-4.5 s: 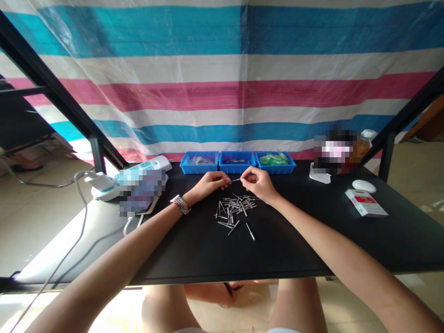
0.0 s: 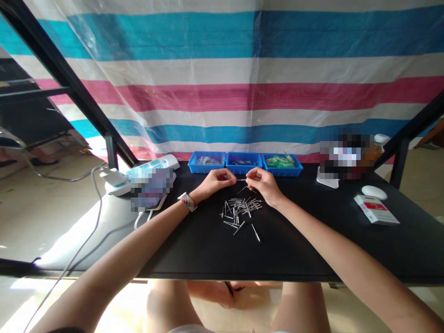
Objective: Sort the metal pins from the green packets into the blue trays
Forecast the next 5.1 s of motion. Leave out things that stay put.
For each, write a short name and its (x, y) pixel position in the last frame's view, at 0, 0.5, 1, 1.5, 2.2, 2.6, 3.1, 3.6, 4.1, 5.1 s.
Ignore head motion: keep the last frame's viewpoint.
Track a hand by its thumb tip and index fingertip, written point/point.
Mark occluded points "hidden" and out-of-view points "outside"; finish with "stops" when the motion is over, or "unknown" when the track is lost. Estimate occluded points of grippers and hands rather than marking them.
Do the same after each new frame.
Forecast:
thin metal pin: (242, 190) (242, 190) (242, 190) (242, 190) (241, 191) (242, 186) (239, 179) (240, 179) (241, 180) hidden
left hand: (238, 182)/(235, 182) (240, 185)/(237, 187) (240, 186)/(230, 185) (239, 187)/(230, 185) (238, 195)/(239, 191) (237, 186)/(240, 182) (235, 178)/(232, 178) (237, 177)/(234, 182) (238, 182)/(235, 184) (230, 185)/(229, 182)
right hand: (245, 181)/(249, 178) (245, 179)/(249, 178) (243, 180)/(247, 180) (243, 184)/(247, 183) (247, 184)/(247, 186) (247, 185)/(246, 187) (243, 183)/(242, 185) (245, 180)/(245, 181) (244, 180)/(246, 180) (254, 170)/(252, 176)

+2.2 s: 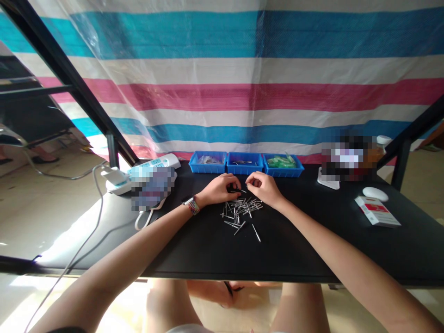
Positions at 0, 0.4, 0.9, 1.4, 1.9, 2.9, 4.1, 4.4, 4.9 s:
thin metal pin: (241, 191) (242, 186) (240, 179) (241, 179) (242, 180) hidden hidden hidden hidden
thin metal pin: hidden hidden hidden hidden hidden (251, 190) (242, 189) (242, 188) (242, 178)
left hand: (239, 195)/(240, 191) (238, 186)/(241, 182) (236, 178)/(232, 178) (238, 177)/(235, 182) (239, 182)/(236, 184) (231, 184)/(230, 182) (238, 191)/(240, 190) (235, 190)/(237, 189) (236, 179)/(236, 180)
right hand: (248, 184)/(247, 186) (248, 185)/(247, 187) (243, 183)/(243, 185) (246, 180)/(246, 181) (245, 180)/(246, 180) (255, 171)/(253, 176) (247, 190)/(242, 190) (246, 189)/(243, 189) (245, 180)/(245, 180)

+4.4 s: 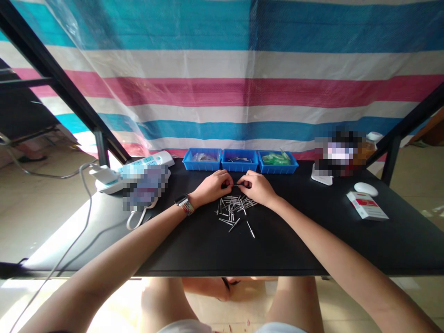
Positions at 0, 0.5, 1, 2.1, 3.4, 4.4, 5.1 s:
thin metal pin: (237, 185) (236, 175) (235, 177) (237, 180) hidden hidden hidden
thin metal pin: hidden (241, 186) (241, 186) (241, 186) (244, 172) (236, 179) (237, 177)
left hand: (230, 187)/(232, 186) (231, 176)/(231, 177) (233, 177)/(230, 182) (235, 182)/(233, 186) (231, 183)/(235, 183) (232, 176)/(231, 184) (234, 179)/(230, 180)
right hand: (241, 186)/(238, 186) (240, 177)/(240, 178) (239, 178)/(241, 177) (239, 178)/(242, 177) (245, 173)/(241, 175) (239, 179)/(243, 179) (240, 177)/(243, 178)

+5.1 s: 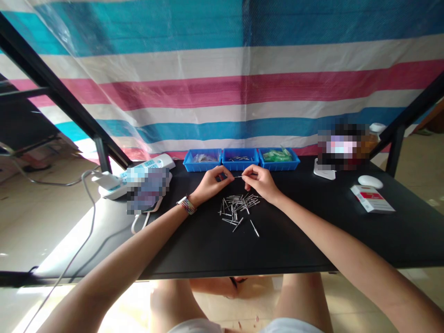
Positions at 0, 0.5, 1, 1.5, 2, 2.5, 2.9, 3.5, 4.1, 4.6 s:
thin metal pin: (238, 177) (237, 178) (238, 178) (237, 177) (249, 158) hidden hidden hidden hidden hidden
right hand: (241, 177)/(245, 176) (241, 179)/(245, 178) (241, 179)/(244, 178) (240, 179)/(245, 178) (253, 161)/(255, 163) (243, 182)/(244, 185) (236, 196)/(233, 197) (239, 184)/(241, 183) (240, 179)/(242, 178) (242, 178)/(244, 176)

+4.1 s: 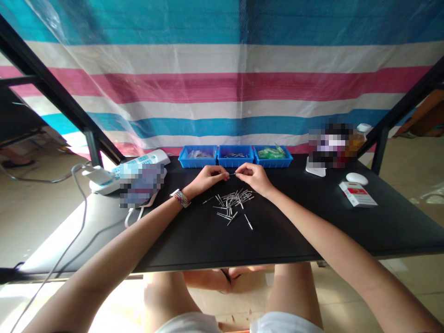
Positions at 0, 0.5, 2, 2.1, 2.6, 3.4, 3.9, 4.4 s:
thin metal pin: hidden hidden (208, 188) (208, 188) (217, 182) (231, 171) stops
left hand: (231, 175)/(228, 179) (230, 173)/(227, 178) (214, 162)/(216, 164) (214, 161)/(216, 165) (221, 167)/(224, 169) (229, 175)/(225, 176) (227, 169)/(225, 176) (229, 173)/(225, 175)
right hand: (235, 175)/(237, 174) (236, 174)/(239, 172) (219, 182)/(210, 185) (214, 184)/(205, 186) (224, 180)/(223, 181) (235, 170)/(236, 174) stops

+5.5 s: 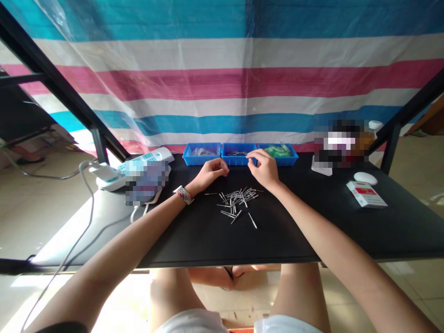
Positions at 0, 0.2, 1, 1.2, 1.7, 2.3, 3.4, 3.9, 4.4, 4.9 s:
thin metal pin: (211, 193) (211, 193) (215, 188) (221, 181) (235, 165) (234, 166) (233, 168) (240, 158) hidden hidden
left hand: (230, 171)/(225, 170) (227, 167)/(225, 169) (226, 164)/(227, 169) (226, 164)/(227, 171) (228, 166)/(229, 170) (232, 170)/(228, 173) (232, 169)/(228, 172) (229, 166)/(227, 167) (222, 161)/(223, 166) (224, 163)/(224, 168)
right hand: (249, 160)/(245, 160) (232, 182)/(227, 185) (221, 190)/(215, 191) (226, 184)/(218, 185) (240, 165)/(239, 165) (237, 168)/(238, 168) (235, 170)/(237, 169) (241, 160)/(243, 160) (229, 180)/(219, 180) (239, 176)/(228, 178)

